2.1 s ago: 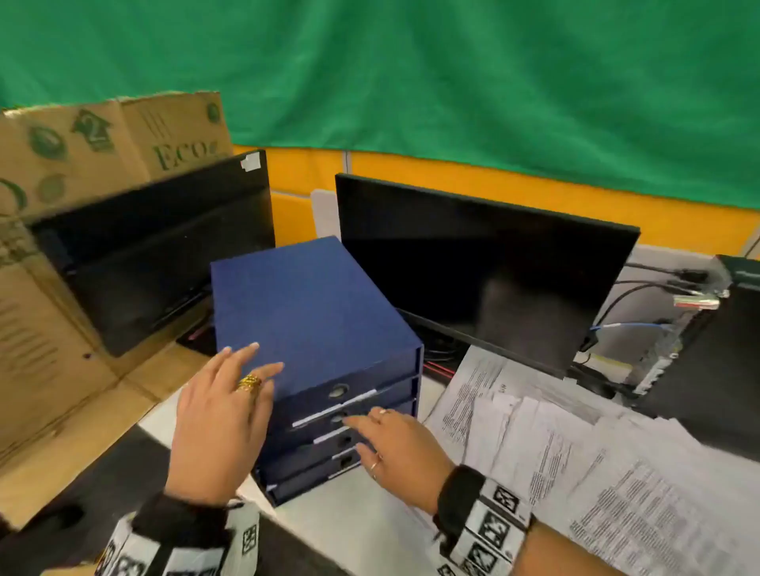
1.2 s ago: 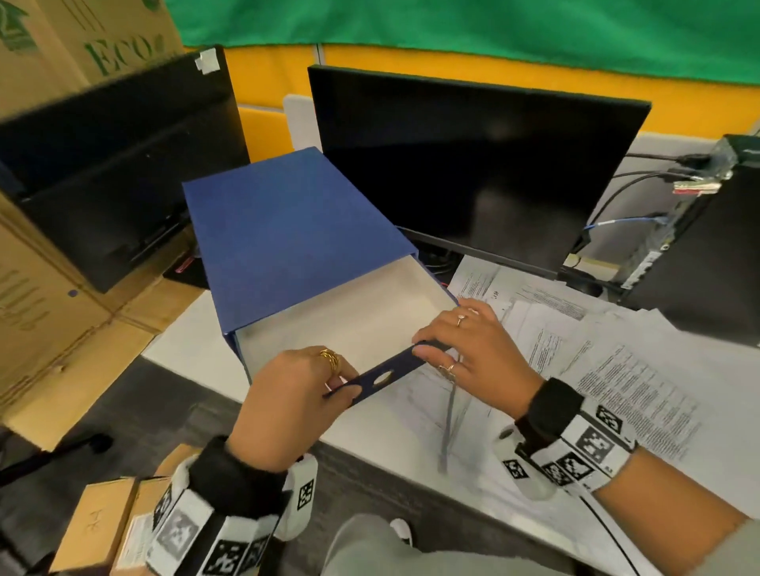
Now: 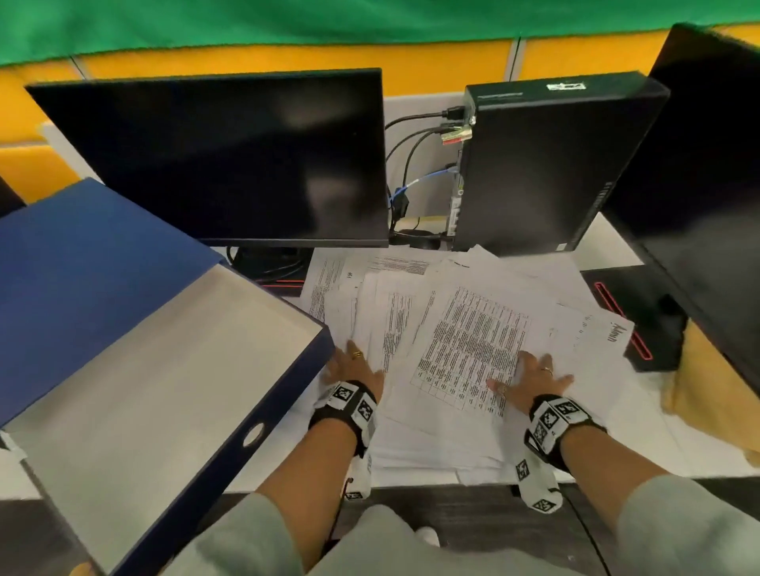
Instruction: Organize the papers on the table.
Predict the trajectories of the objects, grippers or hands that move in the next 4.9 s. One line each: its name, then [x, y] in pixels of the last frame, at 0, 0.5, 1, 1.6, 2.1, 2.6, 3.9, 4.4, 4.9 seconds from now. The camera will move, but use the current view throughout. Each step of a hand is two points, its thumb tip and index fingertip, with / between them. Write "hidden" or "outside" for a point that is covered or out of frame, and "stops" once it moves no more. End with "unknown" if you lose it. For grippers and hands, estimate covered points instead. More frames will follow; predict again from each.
stack of printed papers: [463, 354] [451, 351] [454, 353] [451, 360] [459, 354] [445, 350] [461, 303] [503, 190] [493, 268]
left hand: [382, 369]/[348, 342] [387, 345]/[328, 329] [400, 334]/[370, 335] [396, 347]/[365, 305] [426, 353]/[388, 342] [406, 341]/[388, 348] [419, 299]/[418, 289] [453, 220]/[437, 197] [430, 272]/[404, 245]
right hand: [481, 380]/[516, 356] [488, 356]/[549, 341] [483, 325]/[520, 340] [504, 362]/[516, 357] [501, 359]/[515, 353] [481, 340]/[506, 345] [502, 293]/[513, 284] [515, 230]/[529, 201] [515, 272]/[521, 244]

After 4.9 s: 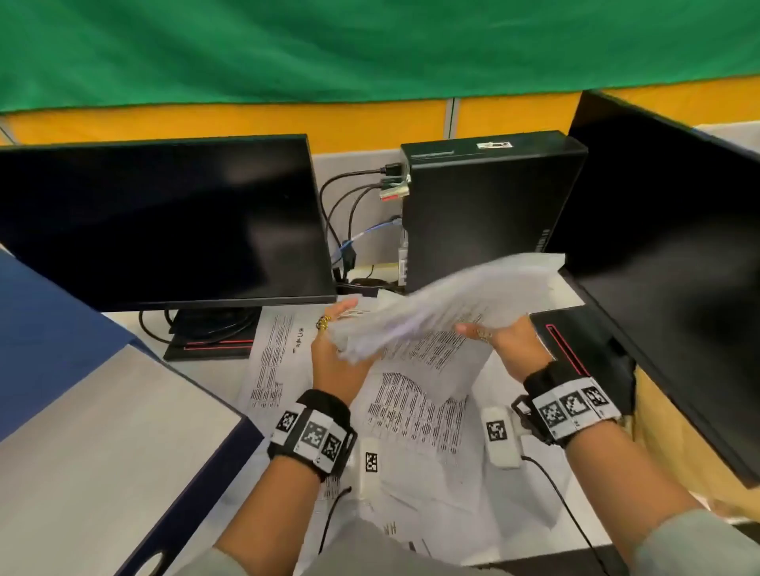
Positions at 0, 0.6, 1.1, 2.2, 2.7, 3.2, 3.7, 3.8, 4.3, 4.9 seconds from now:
stack of printed papers: [437, 327] [434, 311] [432, 302] [464, 393] [435, 388] [448, 269] [446, 324] [442, 328] [469, 370] [512, 378]
left hand: [372, 335]/[344, 306] [429, 303]/[427, 235] [404, 330]/[380, 309] [365, 384]/[343, 384] [394, 398]/[382, 386] [392, 317]/[381, 303] [410, 322]/[393, 311] [408, 356]/[392, 337] [345, 402]/[324, 405] [352, 364]/[343, 369]
right hand: [457, 332]/[462, 302] [440, 321]/[446, 296] [449, 324]/[456, 284] [495, 406]/[508, 411] [466, 399]/[481, 381] [468, 298]/[478, 269] [471, 329]/[479, 300] [468, 340]/[472, 319] [498, 363]/[506, 361] [502, 375]/[493, 369]

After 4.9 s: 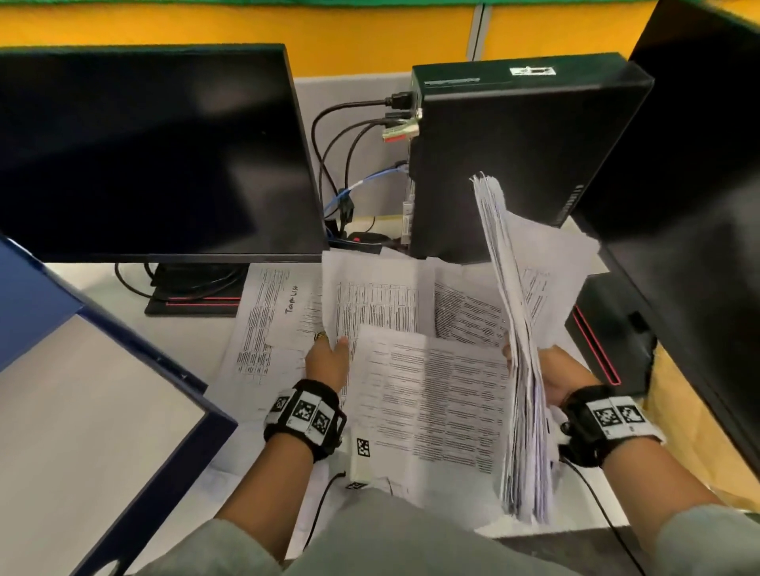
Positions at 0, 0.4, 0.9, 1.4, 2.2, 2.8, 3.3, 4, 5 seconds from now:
stack of printed papers: [520, 356] [456, 369] [441, 395] [444, 340] [494, 331] [499, 334] [495, 327] [485, 338] [460, 286]
left hand: [346, 332]/[335, 335] [369, 371]/[356, 364] [351, 349]/[360, 354] [388, 327]/[390, 350] [361, 351]/[359, 325] [387, 323]/[368, 336] [309, 341]/[270, 293] [389, 343]/[363, 332] [363, 274]/[369, 294]
right hand: [509, 352]/[501, 346] [488, 344]/[490, 336] [464, 358]/[472, 355] [469, 355]/[474, 335] [514, 328]/[538, 340] [524, 372]/[538, 356] [515, 365]/[528, 361] [519, 367]/[518, 363] [484, 303]/[483, 292]

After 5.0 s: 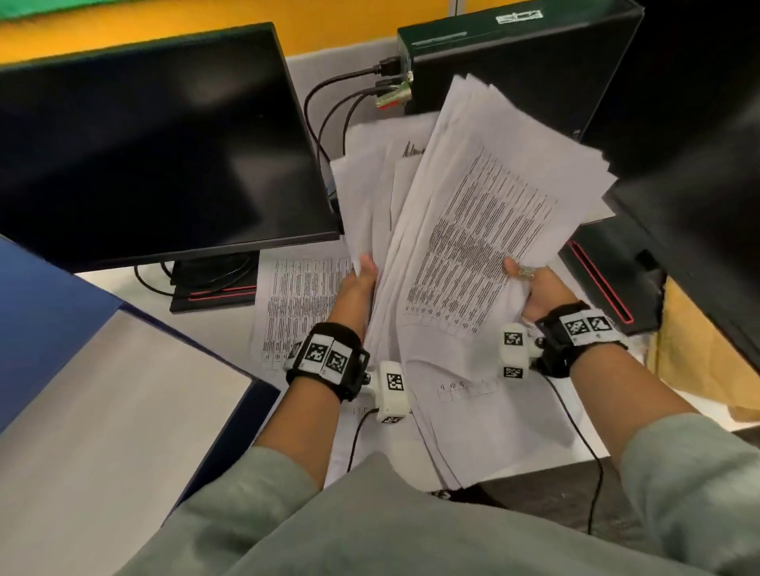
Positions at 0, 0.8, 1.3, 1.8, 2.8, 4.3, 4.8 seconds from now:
stack of printed papers: [469, 243] [453, 239] [464, 262] [471, 264] [471, 268] [511, 350] [534, 298]
left hand: [375, 241]/[382, 263] [418, 291]/[375, 266] [388, 175]/[339, 148] [478, 141]/[435, 65] [433, 282]/[403, 268] [408, 305]/[403, 334] [412, 284]/[411, 294]
right hand: [494, 256]/[492, 247] [495, 244]/[513, 203] [514, 263]/[503, 216] [501, 268]/[505, 230] [497, 277]/[506, 236] [551, 340]/[557, 347] [567, 290]/[564, 279]

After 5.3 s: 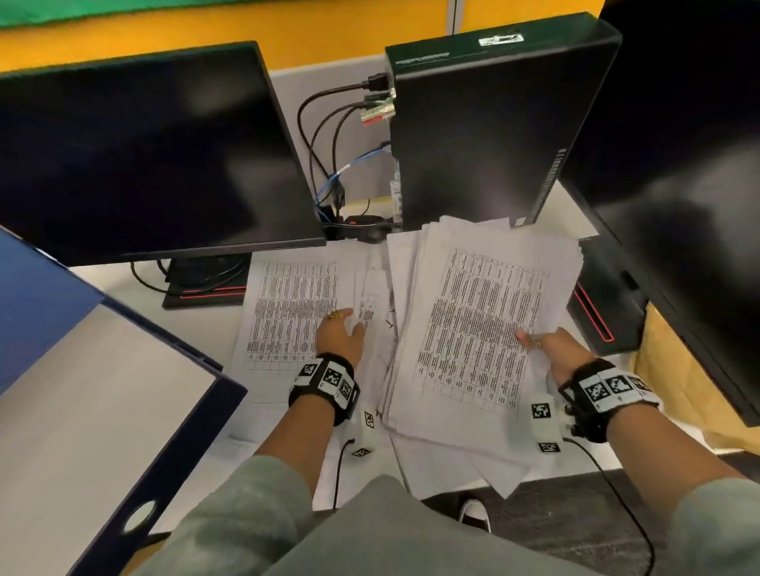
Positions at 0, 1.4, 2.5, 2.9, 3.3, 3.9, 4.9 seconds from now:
stack of printed papers: [475, 330] [467, 336] [485, 255] [482, 279] [496, 259] [514, 280] [495, 331]
left hand: [365, 318]/[350, 311] [470, 345]/[438, 320] [435, 271]/[409, 224] [435, 293]/[418, 252] [442, 287]/[429, 273] [426, 374]/[357, 364] [290, 346]/[273, 344]
right hand: [510, 331]/[515, 322] [527, 314]/[511, 321] [540, 293]/[531, 243] [513, 299]/[518, 262] [513, 289]/[523, 251] [564, 274]/[570, 266] [532, 323]/[531, 314]

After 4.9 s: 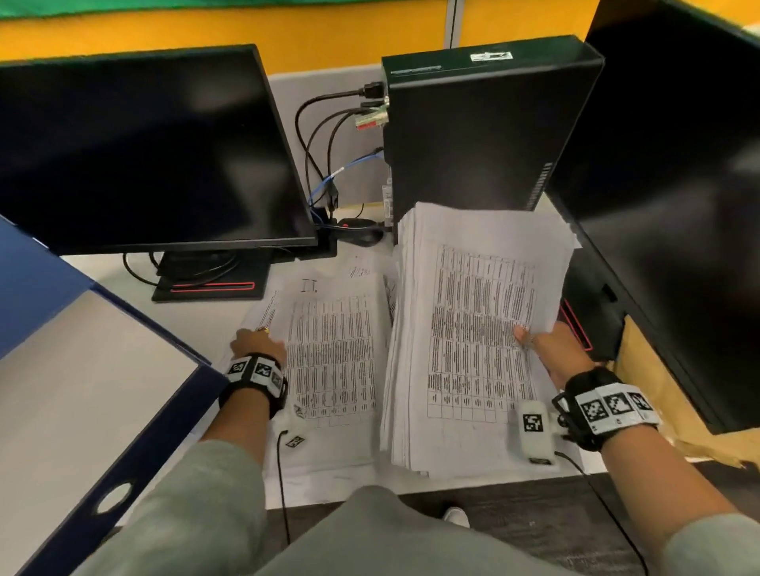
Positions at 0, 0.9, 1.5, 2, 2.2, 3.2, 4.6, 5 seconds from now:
stack of printed papers: [477, 335] [494, 331] [477, 321] [491, 332] [481, 346] [454, 346] [460, 277] [460, 295]
left hand: [277, 342]/[261, 340] [292, 369]/[264, 353] [303, 353]/[287, 359] [339, 361]/[314, 357] [368, 382]/[329, 371] [373, 323]/[362, 342] [412, 276]/[399, 228] [397, 273]/[365, 240]
right hand: [513, 328]/[513, 319] [518, 335]/[520, 325] [500, 323]/[504, 316] [517, 338]/[519, 329] [508, 349]/[513, 349] [494, 337]/[505, 364] [498, 262]/[503, 229] [512, 287]/[513, 256]

